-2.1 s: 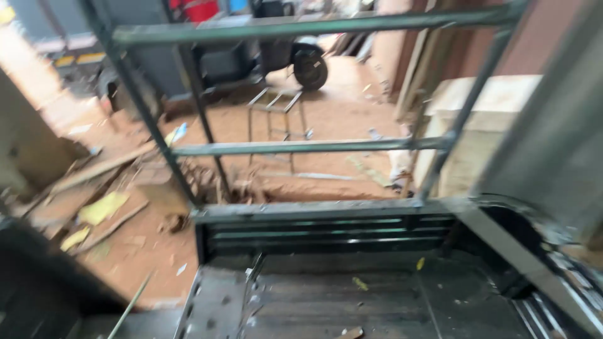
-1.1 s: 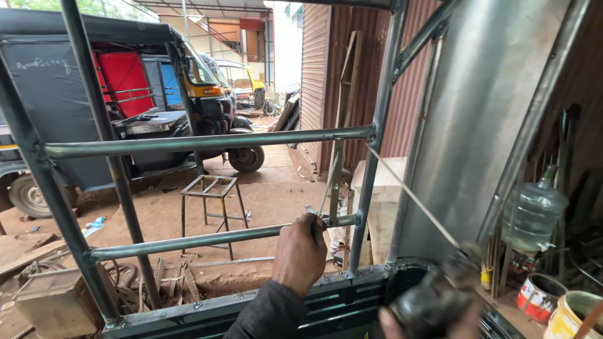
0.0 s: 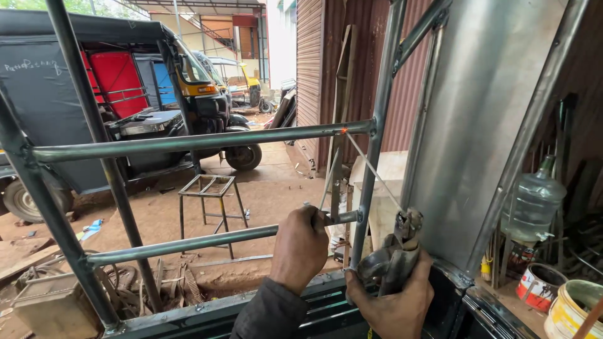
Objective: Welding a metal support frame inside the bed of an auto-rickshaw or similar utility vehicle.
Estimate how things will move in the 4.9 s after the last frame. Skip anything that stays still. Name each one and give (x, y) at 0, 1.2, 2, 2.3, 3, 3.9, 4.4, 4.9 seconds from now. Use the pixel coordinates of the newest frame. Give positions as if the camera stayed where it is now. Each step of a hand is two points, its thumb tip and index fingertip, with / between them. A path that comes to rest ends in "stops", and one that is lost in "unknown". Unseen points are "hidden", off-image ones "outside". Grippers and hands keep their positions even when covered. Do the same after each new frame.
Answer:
right hand: (350, 273)/(408, 239) (353, 274)/(403, 239) (346, 272)/(393, 239) (350, 271)/(401, 236) (347, 272)/(392, 238) (347, 269)/(394, 232) (352, 266)/(391, 236) (349, 265)/(398, 230)

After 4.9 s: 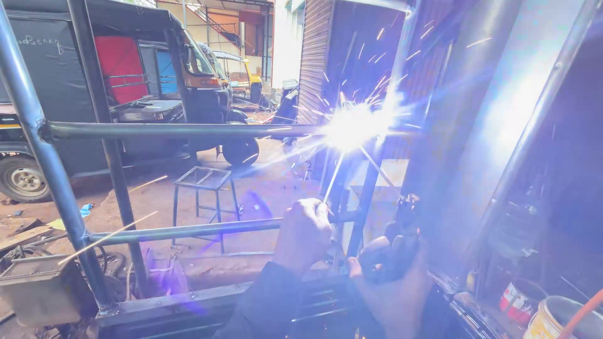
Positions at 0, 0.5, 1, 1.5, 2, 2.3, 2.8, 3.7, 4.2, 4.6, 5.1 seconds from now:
welding electrode holder with electrode: (398, 243) (402, 241) (397, 241) (404, 245) (397, 240) (400, 244) (398, 241) (491, 307) (443, 313) (408, 302) outside
loose welding rod: (331, 184) (333, 183) (332, 184) (330, 183) (333, 183) (334, 181) (334, 183) (317, 189) (260, 212) (209, 225) (294, 211)
left hand: (322, 204)/(326, 214) (323, 211)/(324, 218) (323, 206)/(327, 216) (324, 208)/(327, 219) (326, 206)/(326, 220) (325, 214)/(328, 219) (326, 206)/(330, 216) (303, 209)/(300, 213) (251, 217)/(241, 220) (212, 229)/(208, 233) (285, 210)/(285, 210)
right hand: (352, 261)/(402, 230) (354, 263)/(401, 230) (351, 263)/(395, 237) (354, 262)/(396, 236) (351, 260)/(399, 231) (354, 262)/(400, 235) (352, 262)/(391, 234) (431, 302)/(507, 287) (406, 318)/(441, 303) (390, 295)/(413, 285) outside

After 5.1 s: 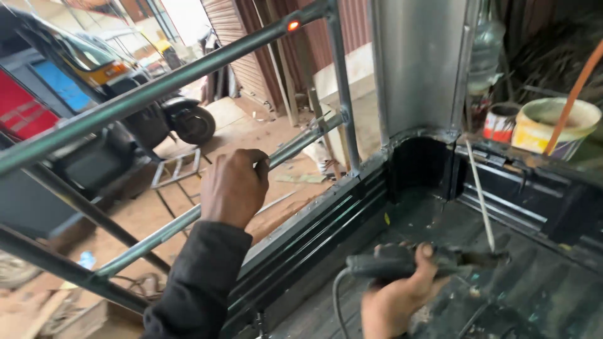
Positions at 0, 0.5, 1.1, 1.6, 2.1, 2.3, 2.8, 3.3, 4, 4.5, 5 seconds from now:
welding electrode holder with electrode: (424, 263) (366, 248) (361, 248) (354, 253) (357, 251) (356, 255) (354, 253) (355, 252) (352, 253) (348, 257) (354, 251)
loose welding rod: (273, 158) (323, 145) (333, 142) stops
left hand: (265, 162)/(264, 162) (312, 152)/(308, 155) (325, 147)/(315, 152) (324, 152)/(317, 156) (322, 157)/(316, 159) (322, 155)/(314, 160) (324, 153)/(317, 156) stops
right hand: (426, 247)/(433, 248) (360, 238)/(371, 235) (349, 242)/(371, 236) (355, 247)/(359, 238) (356, 245)/(363, 233) (357, 247)/(365, 239) (352, 245)/(358, 236) (354, 248)/(363, 237) (352, 249)/(357, 238) (347, 250)/(344, 247) (352, 247)/(358, 235)

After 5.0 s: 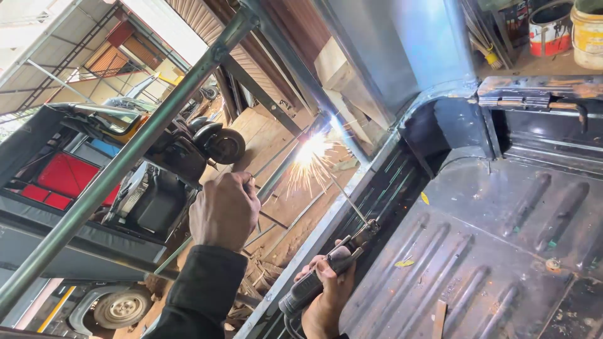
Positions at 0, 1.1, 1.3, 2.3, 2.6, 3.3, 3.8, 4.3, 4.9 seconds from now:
welding electrode holder with electrode: (332, 264) (314, 267) (315, 265) (322, 289) (335, 315) (395, 259) outside (418, 320) (386, 322)
loose welding rod: (262, 169) (247, 172) (247, 174) (248, 187) (208, 237) outside outside outside outside
left hand: (253, 181)/(248, 183) (237, 186)/(236, 190) (233, 180)/(232, 184) (239, 205)/(239, 206) (225, 249)/(229, 247) outside outside outside outside
right hand: (323, 263)/(338, 242) (310, 264)/(326, 241) (313, 264)/(329, 243) (325, 281)/(355, 260) (344, 286)/(367, 276) (421, 221)/(427, 178) outside (483, 327)/(464, 287) outside/(408, 327)

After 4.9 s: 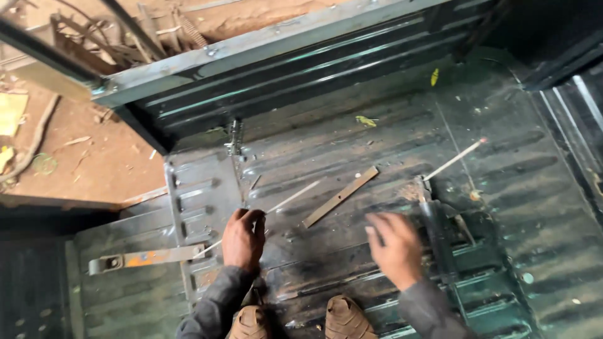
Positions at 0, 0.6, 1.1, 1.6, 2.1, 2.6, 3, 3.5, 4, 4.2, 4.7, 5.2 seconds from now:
loose welding rod: (269, 213) (266, 202) (259, 201) hidden hidden hidden hidden hidden hidden hidden hidden hidden
flat metal strip with holes: (340, 197) (349, 232) (369, 205) outside outside outside outside outside outside outside outside outside
left hand: (262, 220)/(262, 215) (261, 208)/(263, 203) (287, 217)/(300, 205) (245, 58)/(250, 41) unknown
right hand: (370, 229)/(373, 212) (327, 245)/(324, 238) (349, 215)/(350, 203) outside outside outside outside outside outside outside outside outside

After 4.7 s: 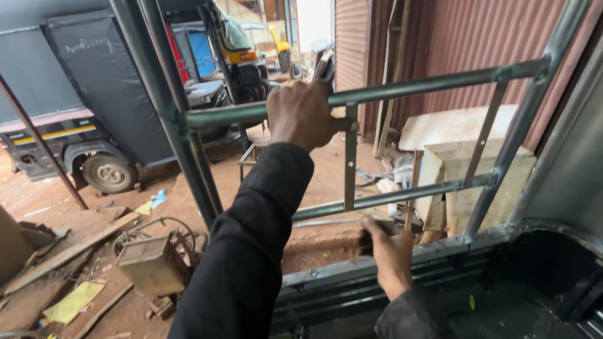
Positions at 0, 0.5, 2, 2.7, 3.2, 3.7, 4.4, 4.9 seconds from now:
left hand: (354, 125)/(320, 115) (357, 127)/(323, 111) (355, 136)/(331, 111) (353, 136)/(330, 111) (349, 141)/(329, 112) (352, 143)/(331, 114) (354, 144)/(329, 115) (358, 139)/(330, 113)
right hand: (366, 215)/(363, 222) (351, 213)/(346, 219) (353, 214)/(346, 219) (353, 213)/(347, 217) (349, 215)/(345, 219) (351, 217)/(346, 220) (352, 218)/(347, 222) (371, 148)/(436, 104)

